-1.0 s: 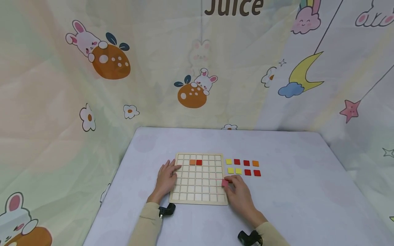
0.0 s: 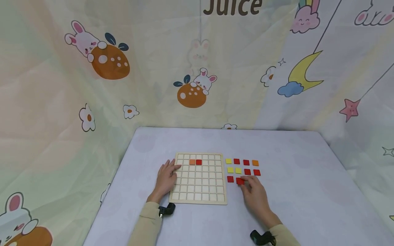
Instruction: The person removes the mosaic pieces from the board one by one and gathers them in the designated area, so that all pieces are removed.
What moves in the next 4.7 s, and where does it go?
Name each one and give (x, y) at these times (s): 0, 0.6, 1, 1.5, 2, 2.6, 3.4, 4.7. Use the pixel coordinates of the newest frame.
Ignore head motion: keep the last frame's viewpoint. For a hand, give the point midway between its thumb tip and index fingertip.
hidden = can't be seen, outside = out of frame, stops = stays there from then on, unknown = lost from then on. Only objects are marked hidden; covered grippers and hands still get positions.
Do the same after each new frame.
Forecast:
red square mosaic tile: (241, 181) (249, 181) stops
right hand: (242, 183) (250, 183) (251, 183) (251, 183) (251, 182) (237, 172) (214, 176) (209, 171)

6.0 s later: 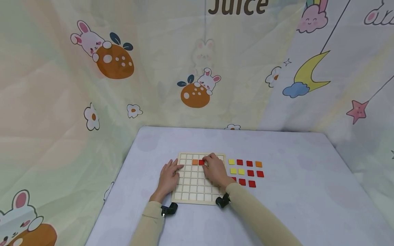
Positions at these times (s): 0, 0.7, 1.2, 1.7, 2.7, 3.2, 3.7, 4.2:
red square mosaic tile: (201, 162) (201, 162) (205, 162) (212, 165) (227, 173) (238, 175) (249, 178) (255, 182)
right hand: (204, 163) (202, 163) (206, 162) (212, 166) (227, 174) (239, 177) (250, 179) (257, 183)

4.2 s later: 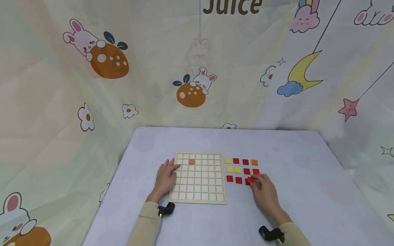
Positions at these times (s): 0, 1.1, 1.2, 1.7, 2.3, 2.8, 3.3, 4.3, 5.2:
red square mosaic tile: (251, 180) (260, 183) stops
right hand: (253, 181) (262, 184) (262, 184) (262, 183) (263, 182) (255, 175) (238, 167) (212, 166) (202, 164)

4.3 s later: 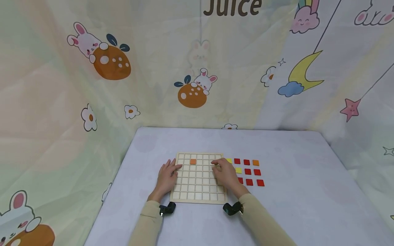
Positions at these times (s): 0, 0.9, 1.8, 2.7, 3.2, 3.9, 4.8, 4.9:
orange square mosaic tile: (193, 162) (193, 162) (193, 162) (193, 161) (192, 162) (197, 162) (206, 168) (208, 169)
right hand: (213, 166) (203, 164) (195, 162) (194, 162) (193, 162) (197, 162) (207, 168) (209, 170)

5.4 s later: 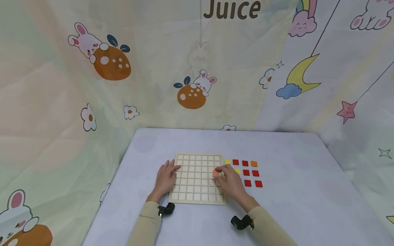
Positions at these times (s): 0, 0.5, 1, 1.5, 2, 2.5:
orange square mosaic tile: (216, 174) (223, 181) (230, 188) stops
right hand: (216, 174) (223, 182) (230, 189) stops

